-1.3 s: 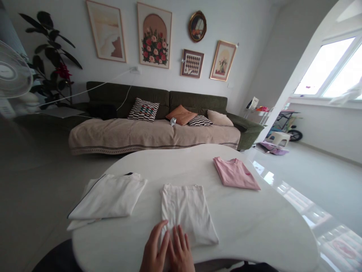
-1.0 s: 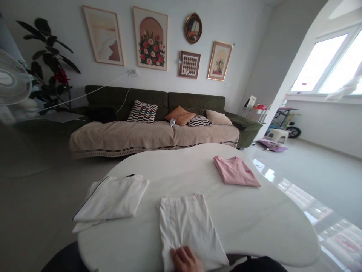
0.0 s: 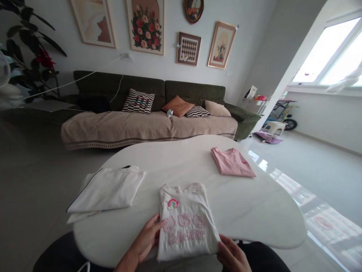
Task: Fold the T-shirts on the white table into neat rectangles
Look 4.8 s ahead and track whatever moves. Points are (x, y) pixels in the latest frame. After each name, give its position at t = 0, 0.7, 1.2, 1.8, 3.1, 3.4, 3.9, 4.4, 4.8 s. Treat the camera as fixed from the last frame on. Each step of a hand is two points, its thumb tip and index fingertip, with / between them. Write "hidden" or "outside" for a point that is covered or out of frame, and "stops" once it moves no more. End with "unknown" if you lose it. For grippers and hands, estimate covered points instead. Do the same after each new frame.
white T-shirt with pink print and rainbow: (186, 221) (186, 212) (180, 201) stops
left hand: (167, 222)/(169, 213) (167, 187)/(164, 180) (178, 202)/(177, 189) (178, 201)/(177, 188) (178, 222)/(175, 203) (177, 223)/(175, 205) (173, 211)/(176, 201) (173, 214)/(176, 203) (168, 210)/(166, 199)
right hand: (219, 241)/(216, 237) (203, 193)/(201, 190) (192, 202)/(192, 191) (192, 201)/(192, 190) (163, 176)/(163, 173) (167, 200)/(166, 190) (168, 200)/(166, 189) (167, 199)/(166, 190) (199, 193)/(201, 186)

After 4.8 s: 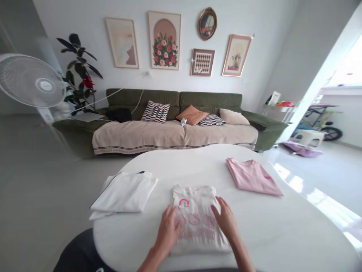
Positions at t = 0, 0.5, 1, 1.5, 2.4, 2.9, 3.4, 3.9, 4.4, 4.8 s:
white T-shirt with pink print and rainbow: (197, 218) (199, 223) (230, 227) (284, 157) (260, 178) stops
white jersey with navy number 7: (126, 192) (126, 192) (126, 192) (126, 192) (126, 192) (126, 193) (166, 224) (197, 144) (222, 187) (208, 205)
left hand: (178, 221)/(177, 209) (180, 215)/(175, 209) (199, 229)/(190, 214) (240, 180)/(232, 168) (186, 192)/(186, 184) (146, 196)/(148, 195) (164, 232)/(161, 213) (149, 214)/(149, 204) (228, 170)/(227, 150) (190, 154)/(185, 154)
right hand: (212, 207)/(215, 199) (217, 220)/(219, 222) (239, 234)/(234, 225) (279, 188)/(273, 181) (248, 186)/(249, 181) (216, 225)/(214, 218) (186, 207)/(188, 203) (221, 122)/(227, 115) (235, 140)/(230, 130) (252, 130)/(245, 125)

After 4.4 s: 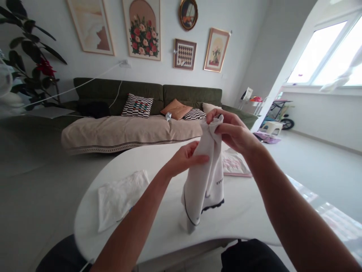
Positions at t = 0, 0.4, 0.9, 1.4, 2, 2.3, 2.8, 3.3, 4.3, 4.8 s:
white jersey with navy number 7: (204, 174) (192, 192) (180, 160) (177, 185) (186, 180) (187, 187) (185, 156) (181, 192) stops
left hand: (208, 158)/(208, 141) (174, 147)/(170, 148) (154, 187)/(154, 187) (141, 210)/(148, 204) (134, 195)/(136, 188) (141, 146)/(141, 139) (138, 177)/(142, 170) (150, 198)/(154, 192) (174, 175)/(172, 168) (172, 169)/(171, 166)
right hand: (213, 132)/(209, 123) (228, 122)/(222, 118) (224, 184)/(219, 179) (212, 202)/(214, 202) (242, 169)/(242, 164) unknown

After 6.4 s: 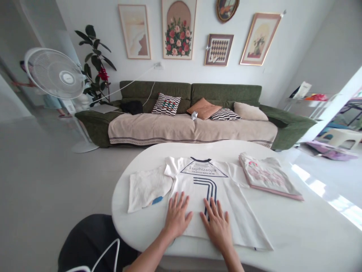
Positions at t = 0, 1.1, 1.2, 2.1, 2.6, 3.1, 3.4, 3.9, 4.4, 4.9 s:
white jersey with navy number 7: (206, 196) (206, 196) (206, 196) (203, 200) (204, 199) (211, 201) (211, 201) (213, 204) (214, 198) (217, 199)
white garment with blue patch: (148, 188) (138, 180) (139, 181) (142, 180) stops
left hand: (192, 213)/(191, 197) (154, 174)/(153, 171) (159, 172)/(159, 167) (167, 159)/(165, 161) unknown

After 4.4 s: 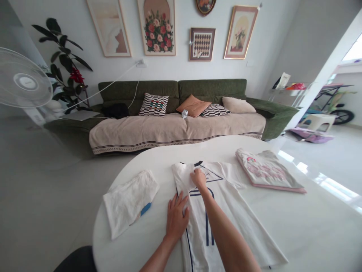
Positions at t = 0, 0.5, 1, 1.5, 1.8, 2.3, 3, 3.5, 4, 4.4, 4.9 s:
white jersey with navy number 7: (218, 208) (221, 209) (217, 209) (217, 209) (217, 209) (215, 211) (217, 216) (216, 212) (216, 210) (210, 212) (206, 214)
left hand: (187, 210)/(188, 197) (185, 209)/(187, 196) (185, 209)/(188, 196) (186, 208)/(188, 196) (187, 208)/(189, 197) outside/(195, 252) (199, 204)/(195, 191) (202, 198)/(200, 185) (202, 198)/(200, 184) (202, 197)/(199, 185) (198, 200)/(197, 183)
right hand: (193, 174)/(195, 173) (199, 175)/(199, 173) (173, 178)/(174, 169) (176, 174)/(176, 168) (201, 234)/(201, 234) (205, 244)/(203, 243) (209, 258)/(201, 249) (245, 187)/(245, 186) (235, 175)/(237, 178) (205, 174)/(203, 171) (192, 178)/(191, 176)

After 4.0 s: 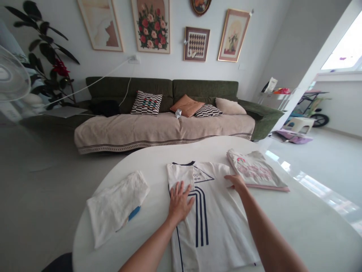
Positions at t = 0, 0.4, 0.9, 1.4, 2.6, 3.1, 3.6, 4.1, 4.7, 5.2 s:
white jersey with navy number 7: (206, 210) (200, 213) (196, 215) (195, 217) (192, 216) (193, 211) (193, 211) (193, 211) (193, 211) (197, 217)
left hand: (193, 199)/(191, 185) (193, 198)/(191, 186) (189, 201)/(188, 183) (190, 197)/(189, 192) (184, 181)/(182, 168) (203, 186)/(201, 173) (202, 175)/(199, 165) (197, 206)/(191, 187) outside/(195, 261) unknown
right hand: (226, 175)/(228, 178) (196, 174)/(195, 171) (184, 179)/(182, 177) (208, 210)/(204, 200) (210, 239)/(204, 221) (208, 239)/(204, 219) unknown

